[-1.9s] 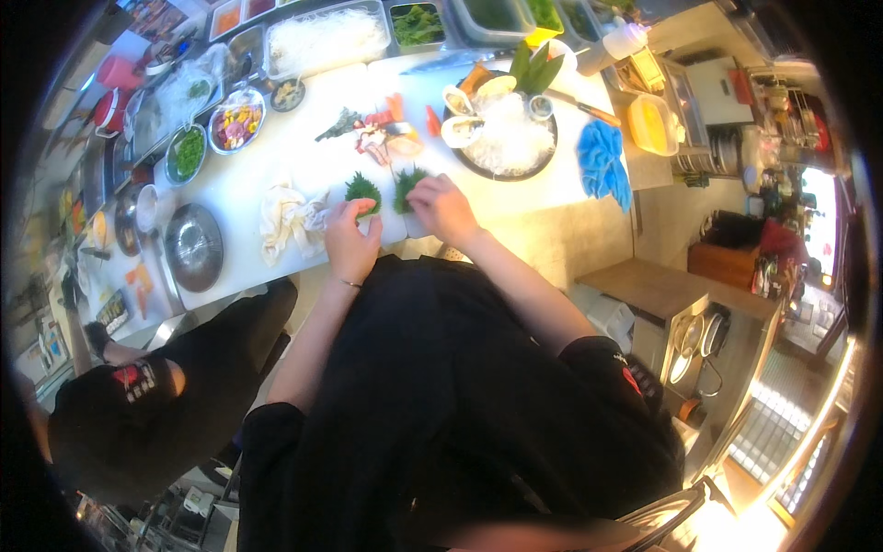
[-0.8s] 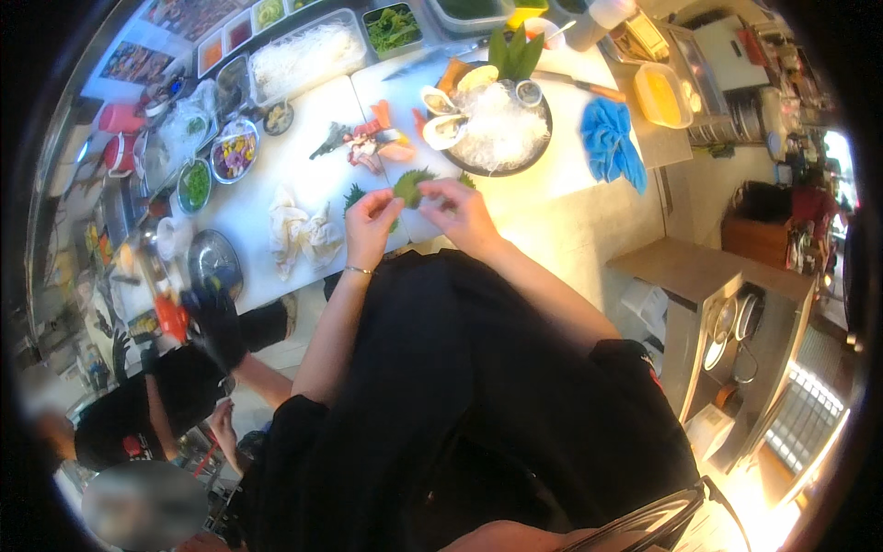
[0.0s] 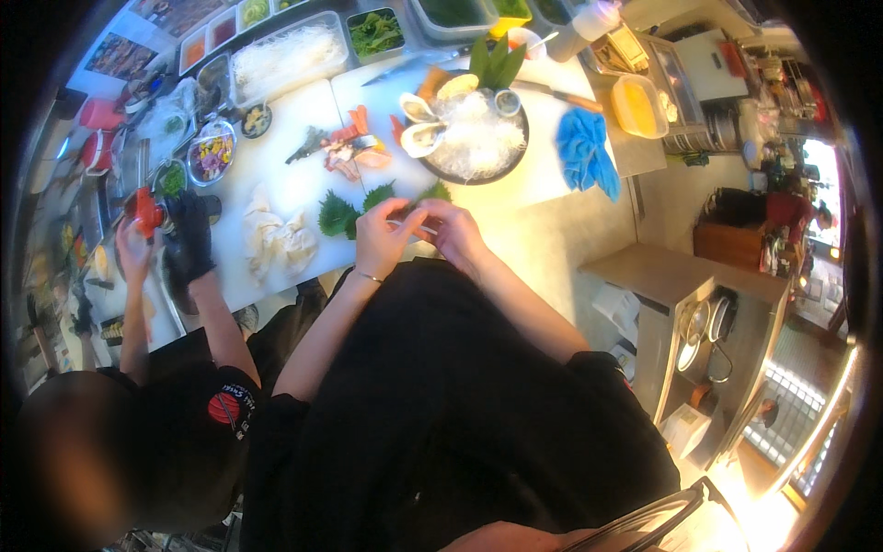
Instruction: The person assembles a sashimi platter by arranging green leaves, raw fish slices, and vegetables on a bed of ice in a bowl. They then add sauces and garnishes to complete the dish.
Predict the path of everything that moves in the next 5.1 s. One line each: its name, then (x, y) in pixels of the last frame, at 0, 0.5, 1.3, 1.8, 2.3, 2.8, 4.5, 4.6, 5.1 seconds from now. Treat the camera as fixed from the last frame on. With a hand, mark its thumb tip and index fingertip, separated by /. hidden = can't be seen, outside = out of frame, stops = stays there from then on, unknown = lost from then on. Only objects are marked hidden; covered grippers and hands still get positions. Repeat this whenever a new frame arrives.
shiso leaf: (403, 199) (410, 199) (466, 127) (469, 93) (477, 101) stops
shiso leaf: (378, 199) (378, 199) (378, 199) (378, 199) (378, 199) (421, 169) (465, 133) stops
left hand: (420, 213)/(413, 204) (407, 215)/(403, 202) (462, 139)/(457, 128) (454, 112)/(459, 72) (403, 130)/(399, 112) (407, 171)/(396, 173) (335, 230)/(334, 228) (335, 229)/(334, 225) (331, 224)/(331, 221)
right hand: (429, 203)/(421, 207) (417, 209)/(412, 204) (475, 142)/(478, 141) (472, 114)/(480, 63) (471, 129)/(481, 95) (425, 190)/(441, 154) (364, 228)/(354, 218) stops

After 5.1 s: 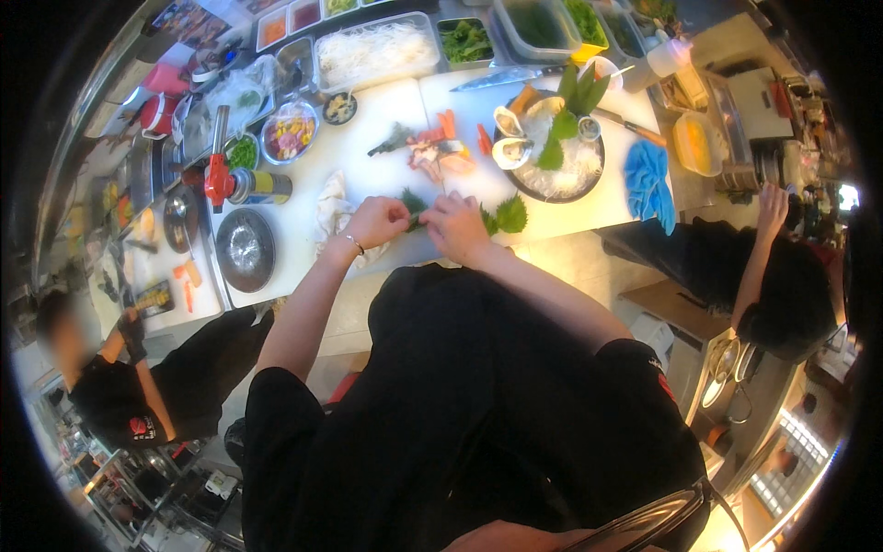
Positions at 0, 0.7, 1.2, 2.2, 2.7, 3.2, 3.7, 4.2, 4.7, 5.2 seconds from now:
shiso leaf: hidden (571, 189) (585, 154) (591, 159) stops
shiso leaf: (512, 215) (512, 215) (515, 216) (520, 218) (529, 221) (387, 142) (244, 88) stops
crumpled white cloth: (335, 211) (335, 211) (335, 211) (335, 211) (335, 211) (335, 211) (363, 223) (324, 231) (312, 237) (312, 237)
pink-red fish slices: (426, 138) (426, 138) (426, 138) (426, 138) (426, 138) (426, 138) (426, 138) (426, 138) (422, 130) (418, 122)
red tuna piece: (433, 171) (433, 171) (433, 171) (433, 171) (433, 171) (436, 173) (439, 176) (441, 178) (462, 213) (474, 214)
left hand: (404, 222)/(403, 218) (549, 200)/(550, 171) (568, 164)/(578, 135) (431, 215)/(425, 205) (485, 228)/(475, 219) (399, 223)/(380, 208) (363, 240)/(353, 218) (323, 240)/(310, 209) (425, 146)/(424, 127) (424, 119)/(410, 122)
right hand: (432, 229)/(424, 220) (561, 202)/(558, 185) (579, 170)/(606, 139) (529, 220)/(534, 217) (540, 225)/(545, 212) (384, 145)/(390, 144) (346, 104)/(349, 99) (432, 202)/(443, 188) (457, 218)/(466, 211) (482, 227)/(489, 202)

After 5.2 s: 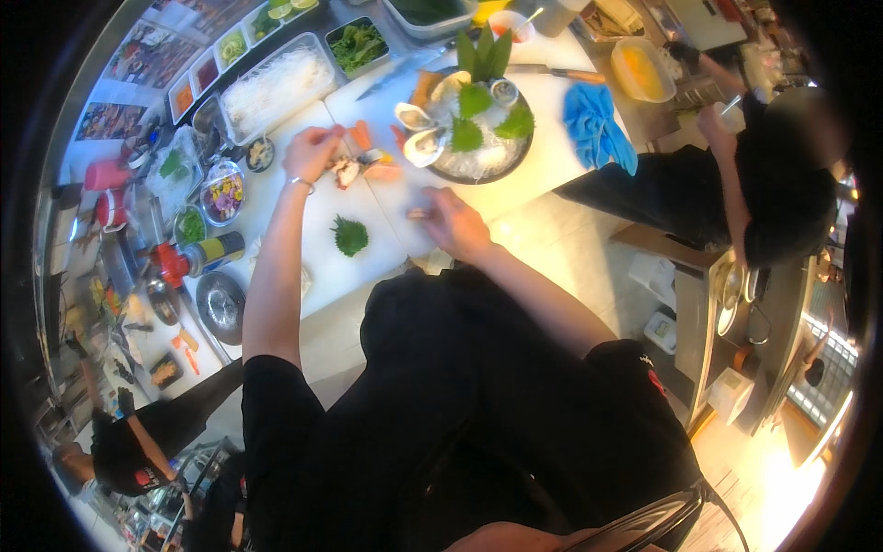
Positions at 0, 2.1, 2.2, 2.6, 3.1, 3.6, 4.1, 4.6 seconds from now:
pink-red fish slices: (335, 142) (466, 144) (467, 134) (468, 104) (469, 105) (469, 98) stops
red tuna piece: (418, 213) hidden hidden (393, 224) stops
left hand: (342, 136)/(332, 142) (471, 161)/(462, 145) (478, 145)/(468, 130) (467, 119)/(453, 111) (463, 124)/(428, 89) (462, 118)/(434, 83) (463, 121)/(439, 73) (465, 115)/(440, 70)
right hand: (428, 224)/(428, 198) (476, 156)/(470, 141) (482, 140)/(476, 124) (474, 109)/(474, 93) (479, 113)/(474, 89) (478, 108)/(468, 79) (472, 111)/(462, 86) (476, 106)/(469, 82)

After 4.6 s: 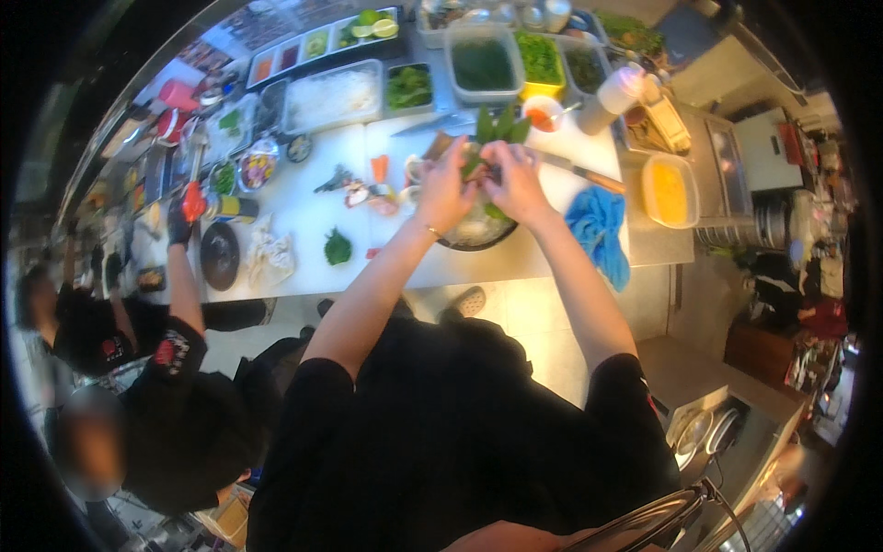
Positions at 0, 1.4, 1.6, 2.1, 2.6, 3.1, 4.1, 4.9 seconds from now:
shiso leaf: hidden (425, 271) (433, 209) (450, 198) stops
pale pink fish slices: (384, 206) (384, 206) (384, 206) (384, 206) (384, 206) (384, 206) (379, 219) (345, 235)
left hand: (473, 183)/(463, 136) (419, 266)/(424, 252) (429, 226)/(424, 191) (438, 209)/(433, 163) (442, 210)/(445, 167) (441, 216)/(446, 166) (344, 230)/(339, 215) (353, 244)/(355, 217)
right hand: (484, 178)/(484, 155) (426, 281)/(427, 272) (435, 239)/(445, 226) (464, 212)/(473, 192) (458, 206)/(465, 182) (457, 208)/(458, 181) (391, 227)/(397, 215) (359, 249)/(368, 217)

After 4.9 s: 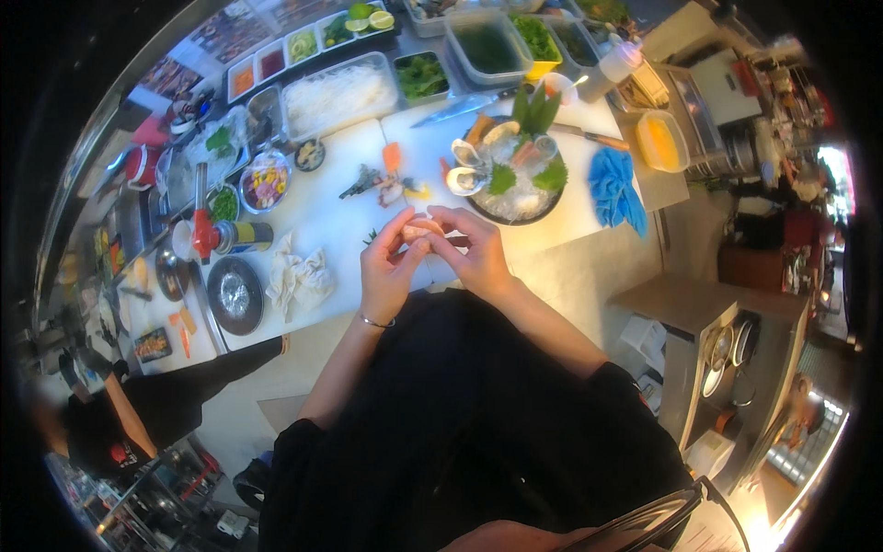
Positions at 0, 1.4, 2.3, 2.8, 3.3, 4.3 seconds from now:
pale pink fish slices: (419, 229) (430, 214) (486, 212) (522, 162) (506, 163) (517, 165)
left hand: (418, 239)/(410, 212) (421, 217)/(413, 183) (471, 210)/(465, 191) (504, 161)/(512, 152) (491, 168)/(489, 157) (464, 202)/(466, 171)
right hand: (430, 243)/(431, 208) (445, 238)/(454, 190) (484, 228)/(501, 213) (520, 168)/(540, 147) (511, 174)/(519, 167) (515, 199)/(516, 191)

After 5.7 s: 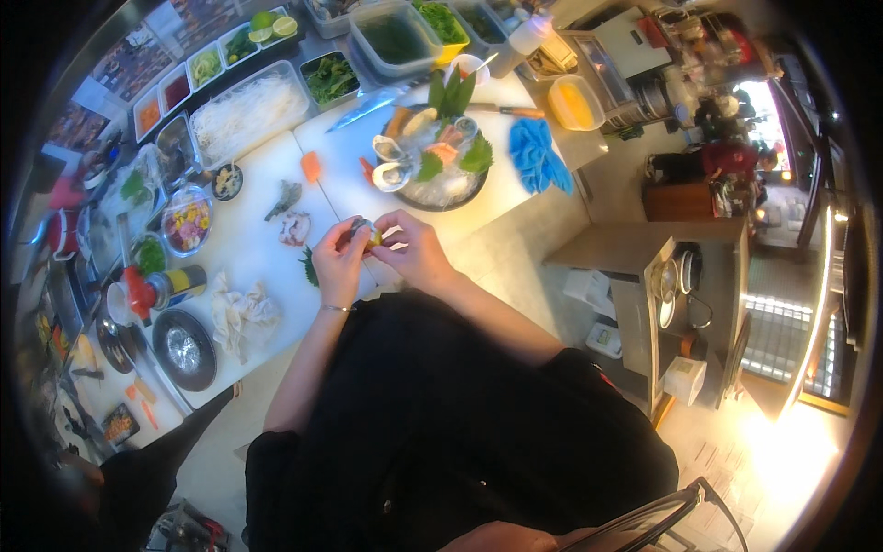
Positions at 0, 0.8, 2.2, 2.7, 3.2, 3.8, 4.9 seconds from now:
silver fish slices with lemon: (364, 232) (470, 181) (467, 154) stops
white and purple octopus slices: (294, 229) (294, 229) (294, 229) (315, 226) (439, 194) (436, 165) hidden
left hand: (363, 229)/(361, 221) (461, 190)/(462, 167) (266, 198)/(254, 187) (308, 231)/(299, 229) (417, 201)/(417, 185) (405, 172)/(407, 143) (439, 179)/(444, 173)
right hand: (375, 249)/(378, 229) (471, 194)/(478, 186) (487, 195)/(492, 191) (333, 239)/(324, 220) (434, 204)/(437, 190) (431, 192)/(433, 184) (452, 185)/(454, 171)

